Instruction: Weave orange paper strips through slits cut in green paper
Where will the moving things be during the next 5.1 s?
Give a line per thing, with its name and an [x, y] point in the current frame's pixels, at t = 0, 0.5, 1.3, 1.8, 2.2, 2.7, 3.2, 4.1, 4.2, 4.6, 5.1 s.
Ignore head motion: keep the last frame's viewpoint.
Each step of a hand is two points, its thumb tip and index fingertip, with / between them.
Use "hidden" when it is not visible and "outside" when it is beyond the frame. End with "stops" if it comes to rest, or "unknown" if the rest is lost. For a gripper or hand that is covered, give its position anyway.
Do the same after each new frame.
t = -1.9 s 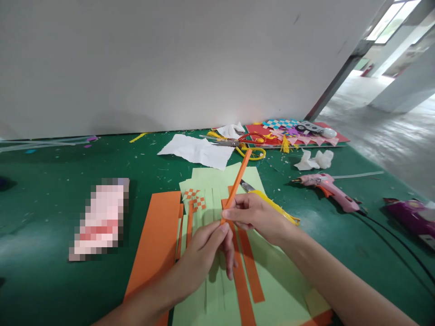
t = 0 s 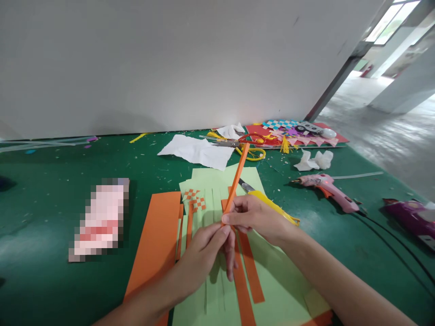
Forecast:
long narrow orange paper strip: [235, 186] [228, 185] [236, 182] [234, 181] [237, 180] [235, 179] [238, 178] [241, 178] stops
left hand: [230, 225]/[235, 253] [230, 225]/[235, 254] [230, 223]/[234, 251] [230, 224]/[236, 246] [230, 224]/[236, 245] [230, 224]/[236, 244] [230, 223]/[235, 242] [230, 224]/[237, 242] [229, 223]/[237, 241] [229, 222]/[237, 236] [228, 222]/[240, 237]

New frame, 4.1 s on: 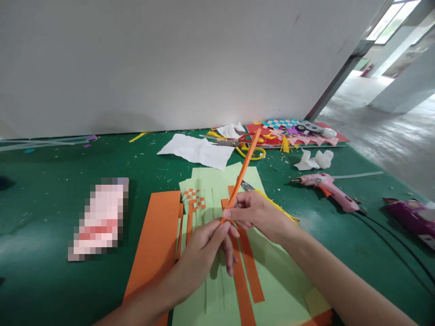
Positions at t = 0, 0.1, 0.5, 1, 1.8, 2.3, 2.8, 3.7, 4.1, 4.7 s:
right hand: [222, 214]/[232, 219] [222, 216]/[231, 221] [222, 213]/[232, 220] [221, 213]/[233, 222] [222, 213]/[234, 221] [221, 214]/[234, 223] [225, 218]/[230, 222] [233, 215]/[233, 220] [239, 210]/[241, 213] [234, 220]/[234, 223]

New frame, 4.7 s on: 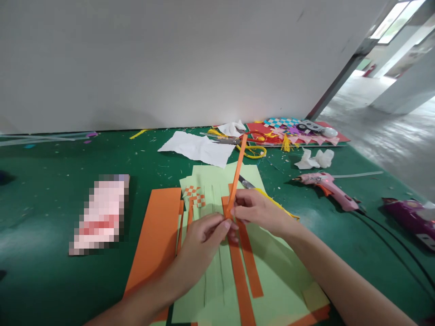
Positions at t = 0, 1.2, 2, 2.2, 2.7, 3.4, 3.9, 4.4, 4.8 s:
long narrow orange paper strip: [237, 177] [177, 199] [172, 197] [174, 197] [174, 197] [171, 197] [187, 182] [218, 175] [221, 175]
left hand: [230, 221]/[236, 237] [225, 211]/[222, 227] [223, 210]/[222, 226] [222, 209]/[222, 225] [224, 212]/[222, 229] [218, 206]/[217, 223] [222, 211]/[220, 225] [223, 221]/[223, 232] [226, 222]/[227, 233]
right hand: [234, 216]/[234, 220] [227, 219]/[228, 224] [223, 227]/[230, 226] [225, 221]/[229, 225] [223, 219]/[226, 226] [236, 216]/[240, 219] [225, 215]/[227, 220] [223, 216]/[229, 221] [222, 214]/[231, 216]

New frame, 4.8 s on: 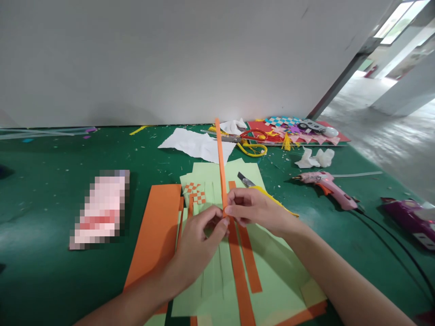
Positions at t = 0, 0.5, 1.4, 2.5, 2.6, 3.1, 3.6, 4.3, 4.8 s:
long narrow orange paper strip: [222, 172] [234, 165] [229, 180] [237, 180] [234, 186] [239, 186] [233, 190] [237, 196] [237, 197]
right hand: [223, 210]/[231, 213] [223, 209]/[233, 214] [229, 218]/[231, 220] [235, 214]/[232, 219] [232, 217]/[230, 220] [224, 210]/[232, 218] [227, 215]/[232, 217] [234, 215]/[236, 220] [237, 210]/[242, 214]

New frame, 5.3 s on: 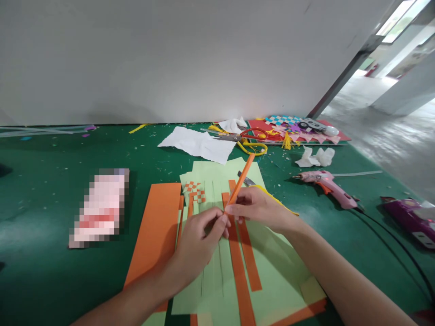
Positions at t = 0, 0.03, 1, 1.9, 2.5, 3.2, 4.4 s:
long narrow orange paper strip: [233, 197] [233, 197] [231, 202] [227, 213] [224, 213] [224, 216] [211, 258]
right hand: [224, 209]/[231, 217] [224, 209]/[231, 218] [231, 216]/[233, 221] [232, 216]/[231, 220] [222, 210]/[232, 221] [232, 216]/[231, 221] [235, 213]/[237, 217]

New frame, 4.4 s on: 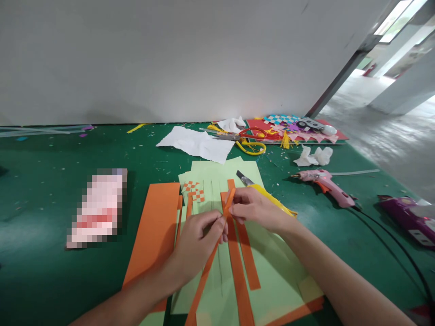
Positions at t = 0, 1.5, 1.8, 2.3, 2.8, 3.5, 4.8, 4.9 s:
long narrow orange paper strip: [210, 258] [202, 268] [207, 268] [204, 266] [206, 266] [204, 267] [194, 280] [193, 281]
right hand: [233, 213]/[236, 216] [223, 204]/[232, 212] [222, 208]/[230, 216] [228, 198]/[234, 207] [231, 213]/[230, 217] [236, 194]/[238, 197] [235, 208]/[234, 210] [236, 204]/[236, 206]

